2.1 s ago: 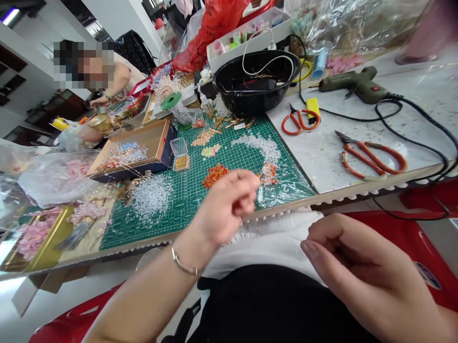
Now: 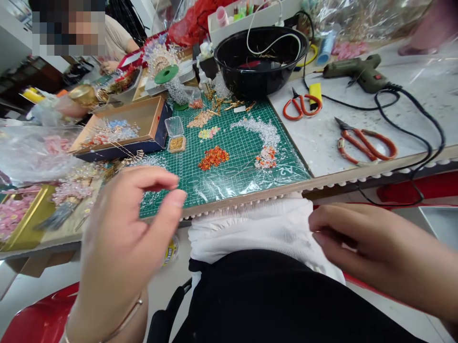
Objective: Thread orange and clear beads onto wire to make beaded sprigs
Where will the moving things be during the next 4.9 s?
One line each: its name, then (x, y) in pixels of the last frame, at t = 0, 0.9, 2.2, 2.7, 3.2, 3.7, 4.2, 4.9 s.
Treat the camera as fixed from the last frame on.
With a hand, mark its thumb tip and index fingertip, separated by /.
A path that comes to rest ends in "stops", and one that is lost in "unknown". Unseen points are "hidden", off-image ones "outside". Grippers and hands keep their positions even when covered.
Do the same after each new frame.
beaded wire sprig: hidden (300, 230) (233, 175) (247, 193) (259, 199) (264, 236) hidden hidden
left hand: (185, 197)/(184, 186) (296, 243)/(295, 251) (239, 186)/(238, 190) (249, 207)/(245, 212) (266, 217)/(263, 222) (272, 248)/(270, 242) (273, 233)/(272, 239) (225, 128)/(227, 135)
right hand: (314, 236)/(318, 246) (302, 230)/(302, 226) (309, 245)/(297, 249) unknown

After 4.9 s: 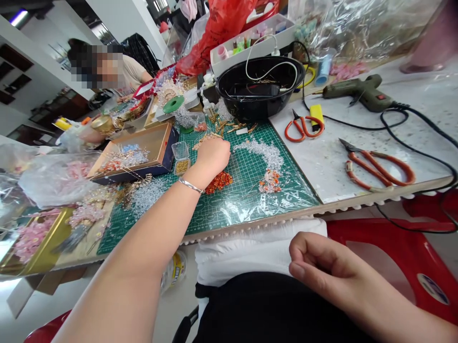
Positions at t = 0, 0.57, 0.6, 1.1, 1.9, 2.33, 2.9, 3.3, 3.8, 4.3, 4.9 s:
beaded wire sprig: hidden (298, 250) (299, 251) (298, 256) (291, 272) (301, 240) (301, 238) (298, 251) (297, 257) (288, 276) hidden
left hand: (228, 152)/(230, 158) (288, 269)/(280, 262) (288, 269)/(281, 262) (288, 273)/(278, 259) (285, 264)/(278, 263) (236, 150)/(233, 159) (286, 244)/(282, 243) (290, 270)/(277, 257) (292, 283)/(279, 268) (289, 288)/(273, 290) (205, 195)/(209, 194)
right hand: (286, 258)/(305, 278) (300, 278)/(322, 304) (300, 278)/(322, 305) (298, 284)/(320, 312) (289, 270)/(293, 286) (297, 266)/(311, 291) (306, 264)/(321, 290) (310, 282)/(320, 307) (305, 288)/(320, 314) (284, 284)/(279, 287) (282, 274)/(291, 296)

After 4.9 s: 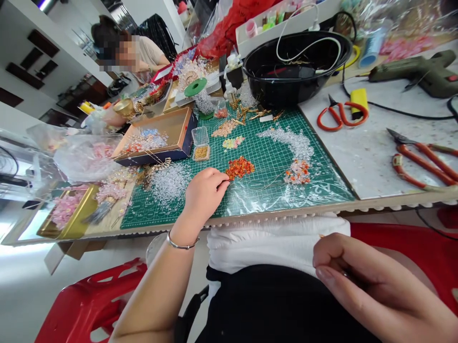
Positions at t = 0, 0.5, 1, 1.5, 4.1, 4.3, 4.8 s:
pinch of orange beads: (229, 178) (252, 199) (310, 252) (317, 265) hidden hidden hidden
left hand: (226, 181)/(230, 180) (216, 178)/(218, 178) (319, 259)/(299, 254) (332, 277)/(306, 262) (217, 155)/(217, 160) (285, 223)/(277, 226) (316, 262)/(306, 267)
right hand: (316, 265)/(324, 288) (314, 269)/(321, 289) (339, 286)/(353, 301) (342, 291)/(355, 309) (323, 272)/(343, 303) (333, 278)/(359, 307) (335, 288)/(364, 325)

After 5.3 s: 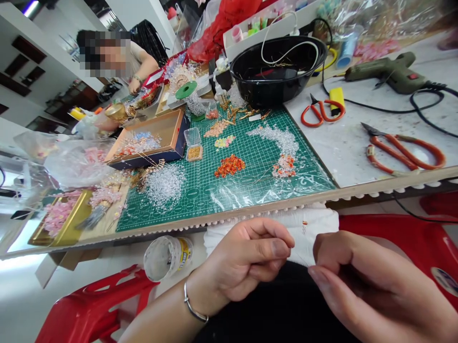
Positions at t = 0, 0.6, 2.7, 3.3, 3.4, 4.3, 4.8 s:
beaded wire sprig: (305, 226) (308, 228) (300, 255) (299, 260) (298, 259) (303, 265) (296, 259)
left hand: (294, 252)/(286, 247) (303, 259)/(292, 253) (307, 265)/(301, 257) (312, 279)/(307, 264) (312, 277)/(307, 263) (314, 282)/(313, 263) (300, 262)/(298, 246)

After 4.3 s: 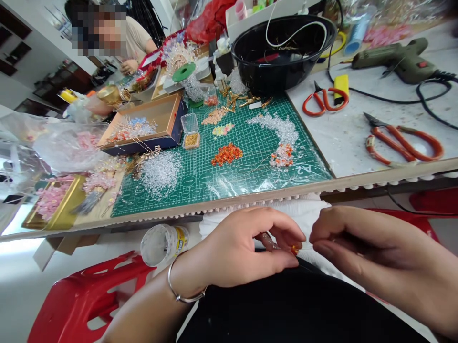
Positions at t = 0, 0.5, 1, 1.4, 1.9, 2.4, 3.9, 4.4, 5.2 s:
beaded wire sprig: (294, 249) (287, 244) (290, 242) (294, 240) (295, 241) (298, 239) (300, 242) (302, 242) (297, 235)
left hand: (304, 264)/(304, 246) (292, 246)/(290, 232) (290, 233)/(290, 226) (302, 248)/(288, 251) (296, 248)/(288, 253) (295, 243)/(289, 249) (300, 247)/(293, 254) (300, 249)/(295, 255) (299, 240)/(293, 250)
right hand: (314, 247)/(324, 261) (302, 244)/(314, 258) (297, 245)/(298, 254) (298, 243)/(301, 249) (303, 227)/(316, 241) (305, 232)/(315, 240) (318, 234)/(318, 246) (308, 232)/(316, 246) (310, 227)/(297, 226)

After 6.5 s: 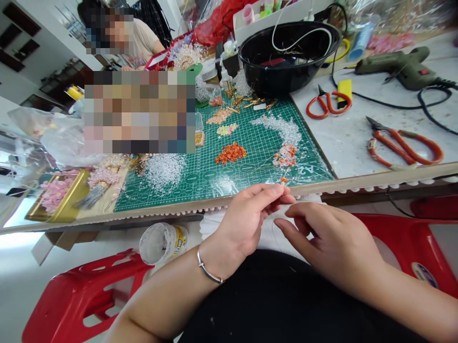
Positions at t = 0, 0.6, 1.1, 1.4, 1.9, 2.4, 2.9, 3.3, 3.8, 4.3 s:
beaded wire sprig: (283, 184) (287, 180) (282, 183) (299, 197) (310, 214) (309, 219) (288, 191) (281, 186) (278, 181) (299, 212)
left hand: (283, 185)/(290, 194) (291, 185)/(293, 191) (282, 187)/(287, 194) (298, 202)/(302, 210) (319, 219)/(311, 232) (322, 231)/(314, 234) (294, 199)/(294, 203) (288, 195)/(289, 200) (282, 188)/(283, 194) (301, 224)/(304, 223)
right hand: (282, 221)/(286, 220) (286, 201)/(289, 207) (310, 249)/(318, 262) (327, 197)/(314, 188) (313, 208)/(307, 219) (321, 212)/(315, 225) (300, 232)/(301, 233) (303, 235)/(284, 234) (314, 242)/(294, 241) (319, 219)/(302, 208)

